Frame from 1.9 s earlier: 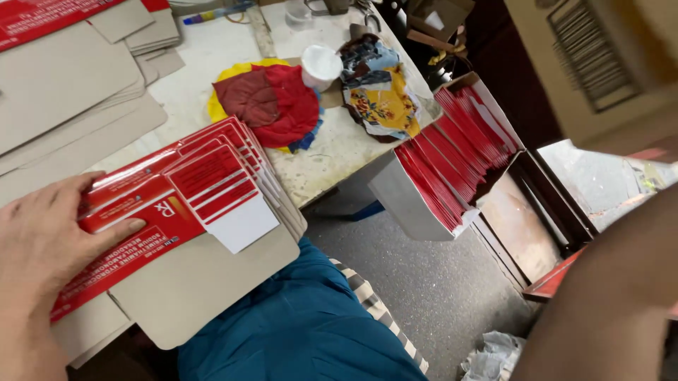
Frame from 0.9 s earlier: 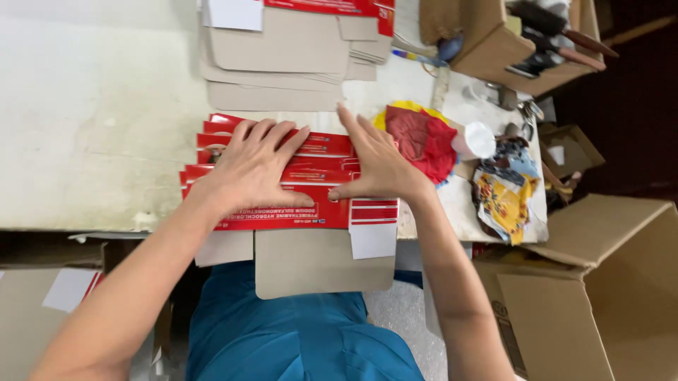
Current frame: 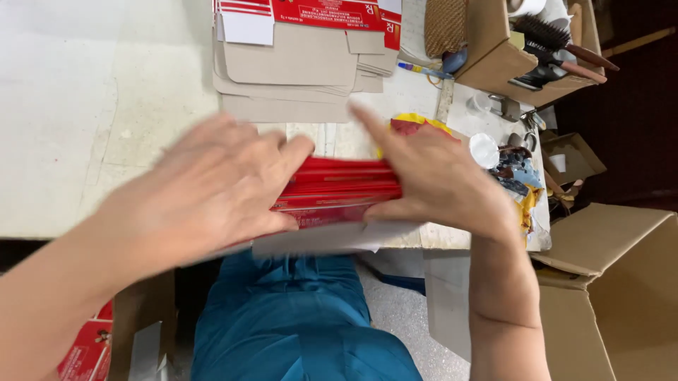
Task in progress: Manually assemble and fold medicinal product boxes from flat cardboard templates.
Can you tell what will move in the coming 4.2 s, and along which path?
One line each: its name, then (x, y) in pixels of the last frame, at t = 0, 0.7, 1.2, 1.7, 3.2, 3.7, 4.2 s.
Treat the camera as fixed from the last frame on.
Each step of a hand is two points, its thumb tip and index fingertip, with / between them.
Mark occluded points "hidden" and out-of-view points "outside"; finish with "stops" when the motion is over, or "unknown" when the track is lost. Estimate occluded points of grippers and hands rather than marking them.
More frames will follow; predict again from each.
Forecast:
stack of folded red medicine cartons: (318, 196) (331, 194) (293, 178) (276, 166) (355, 159) (372, 167) (368, 168)
round red, yellow and blue rag: (415, 125) (415, 125) (415, 125) hidden (26, 148) (299, 114) (277, 109)
left hand: (295, 235)/(295, 153) (322, 212)/(279, 194) (217, 230)/(196, 121) (223, 251)/(99, 97) (83, 185)/(75, 173) (322, 179)/(304, 150) (264, 165)/(278, 145)
right hand: (363, 224)/(355, 111) (356, 167)/(355, 107) (365, 201)/(379, 93) (382, 217)/(399, 86) (424, 213)/(494, 137) (430, 224)/(485, 148) (430, 227)/(483, 153)

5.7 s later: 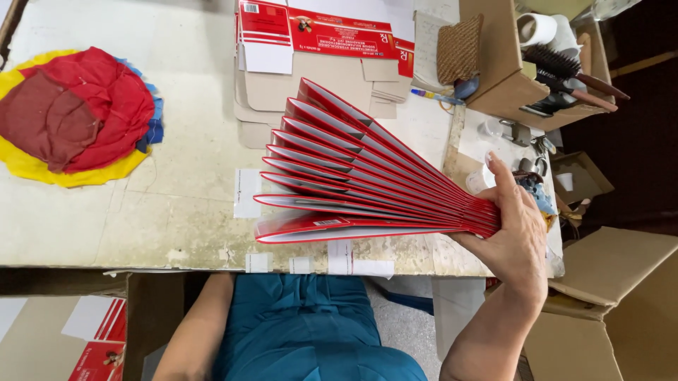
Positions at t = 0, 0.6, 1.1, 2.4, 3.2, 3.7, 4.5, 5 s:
stack of folded red medicine cartons: (371, 180) (369, 169) (370, 176) (317, 203) (331, 237) (321, 221) (319, 222) (336, 297)
round red, yellow and blue rag: (79, 116) (79, 116) (79, 116) (79, 116) (417, 121) (406, 133) (413, 137) (413, 137)
single red medicine carton template: (316, 48) (316, 48) (316, 48) (316, 48) (316, 48) (316, 48) (323, 33) (320, 191)
left hand: (258, 222)/(252, 208) (259, 282)/(233, 235) (291, 231)/(256, 155) (250, 164)/(204, 96) (363, 147)/(372, 125) (335, 193)/(323, 178) (331, 195)/(321, 172) (315, 209)/(307, 180)
right hand: (439, 230)/(497, 157) (434, 224)/(491, 153) (435, 226)/(501, 153) (375, 202)/(374, 133) (395, 240)/(429, 159) (387, 155)/(391, 111) (332, 95)/(312, 55) (409, 186)/(429, 157)

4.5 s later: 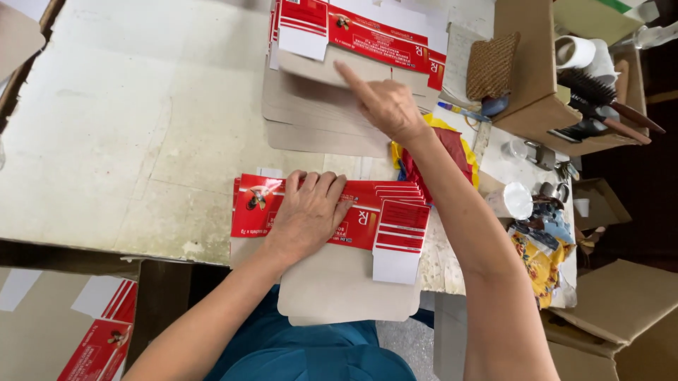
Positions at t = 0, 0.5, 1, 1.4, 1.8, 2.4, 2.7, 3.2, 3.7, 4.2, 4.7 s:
stack of folded red medicine cartons: (334, 228) (346, 305) (277, 236) stops
single red medicine carton template: (355, 44) (339, 199) (453, 212) (394, 255) (334, 236) (355, 233) (355, 237) (360, 237) (362, 234) (361, 238) (333, 257)
left hand: (348, 201)/(340, 178) (330, 214)/(325, 184) (294, 180)/(284, 139) (294, 186)/(302, 155) (270, 197)/(261, 151) (305, 239)/(277, 188) (307, 251)/(266, 199) (308, 248)/(270, 196) (314, 246)/(271, 196) (316, 248)/(276, 192) (317, 249)/(274, 219)
right hand: (356, 102)/(341, 63) (427, 200)/(450, 173) (586, 204)/outside (498, 200)/(542, 171) (388, 218)/(440, 184) (381, 228)/(438, 183) (424, 211)/(454, 178) (534, 206)/(523, 188) (473, 201)/(474, 186) (451, 215)/(440, 202) (312, 209)/(281, 185)

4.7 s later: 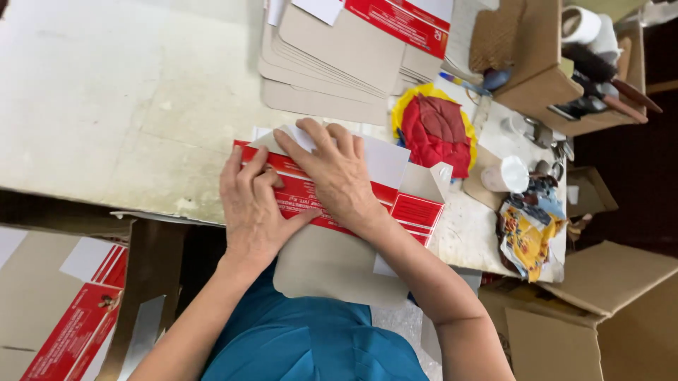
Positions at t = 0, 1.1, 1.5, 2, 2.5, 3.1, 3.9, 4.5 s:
stack of folded red medicine cartons: (282, 178) (282, 178) (282, 178) (333, 202) (319, 205) (361, 146) (370, 168) (325, 143)
single red medicine carton template: (339, 201) (369, 218) (377, 232) (328, 208) (317, 213) hidden hidden hidden
left hand: (315, 210)/(274, 175) (368, 231)/(360, 223) (394, 218)/(386, 207) (311, 180)/(299, 145) (310, 207)/(293, 163) (344, 178)/(340, 94) (344, 199)/(308, 158) (250, 202)/(160, 41)
right hand: (313, 166)/(283, 138) (389, 209)/(408, 118) (391, 192)/(381, 112) (399, 165)/(416, 132) (367, 215)/(366, 131) (402, 196)/(459, 69) (412, 174)/(442, 102) (426, 203)/(489, 95)

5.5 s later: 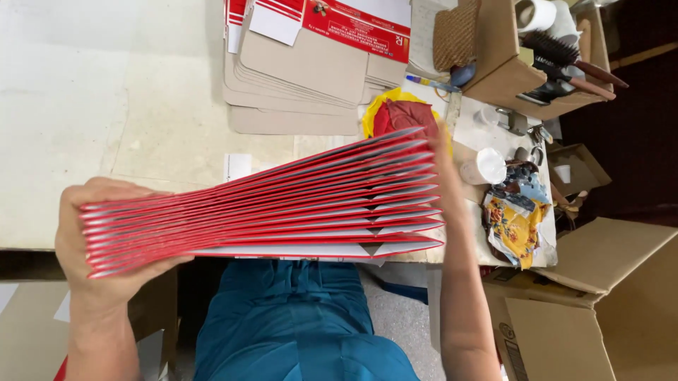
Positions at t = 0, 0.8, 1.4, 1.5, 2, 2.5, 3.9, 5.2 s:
stack of folded red medicine cartons: (270, 210) (253, 184) (263, 184) (264, 177) (258, 173) (272, 182) (94, 74) (72, 63)
round red, yellow and blue rag: (403, 114) (413, 154) (389, 96) (439, 115) (437, 114) (468, 101) (423, 116) (423, 116)
left hand: (201, 248)/(139, 196) (197, 228)/(128, 188) (195, 230)/(124, 195) (197, 229)/(126, 197) (197, 228)/(120, 194) (210, 240)/(132, 185) (112, 76)/(52, 11) (64, 63)/outside
right hand: (420, 155)/(456, 119) (418, 214)/(441, 171) (418, 139)/(425, 80) (445, 111)/(464, 55) (441, 93)/(451, 36) (476, 92)/(523, 31) (133, 32)/outside (109, 67)/outside

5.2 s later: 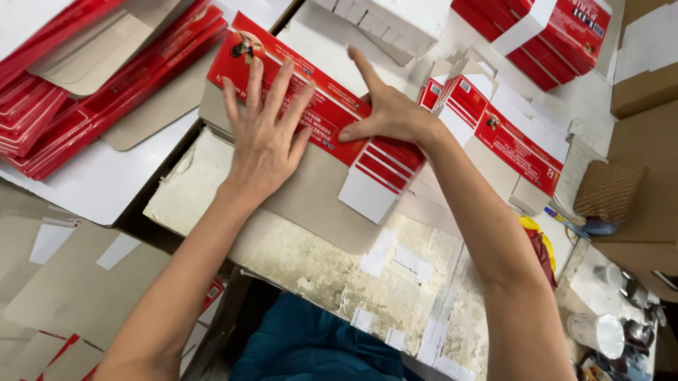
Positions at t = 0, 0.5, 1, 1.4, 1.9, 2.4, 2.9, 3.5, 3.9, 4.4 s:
stack of folded red medicine cartons: (312, 132) (309, 170) (313, 168) (320, 172) (318, 168) (216, 143) (48, 276) outside outside outside
red-sided brick-shaped block: hidden hidden hidden hidden hidden outside outside (267, 19) (322, 166) (318, 182)
left hand: (313, 134)/(310, 86) (291, 187)/(267, 142) (312, 191)/(282, 148) (317, 194)/(284, 157) (311, 192)/(282, 152) (171, 214)/(125, 158) outside outside outside outside
right hand: (339, 146)/(352, 49) (340, 180)/(281, 43) (328, 187)/(322, 68) (330, 179)/(328, 81) (323, 180)/(327, 74) (241, 138)/outside outside (253, 39)/outside (290, 158)/(296, 62) outside

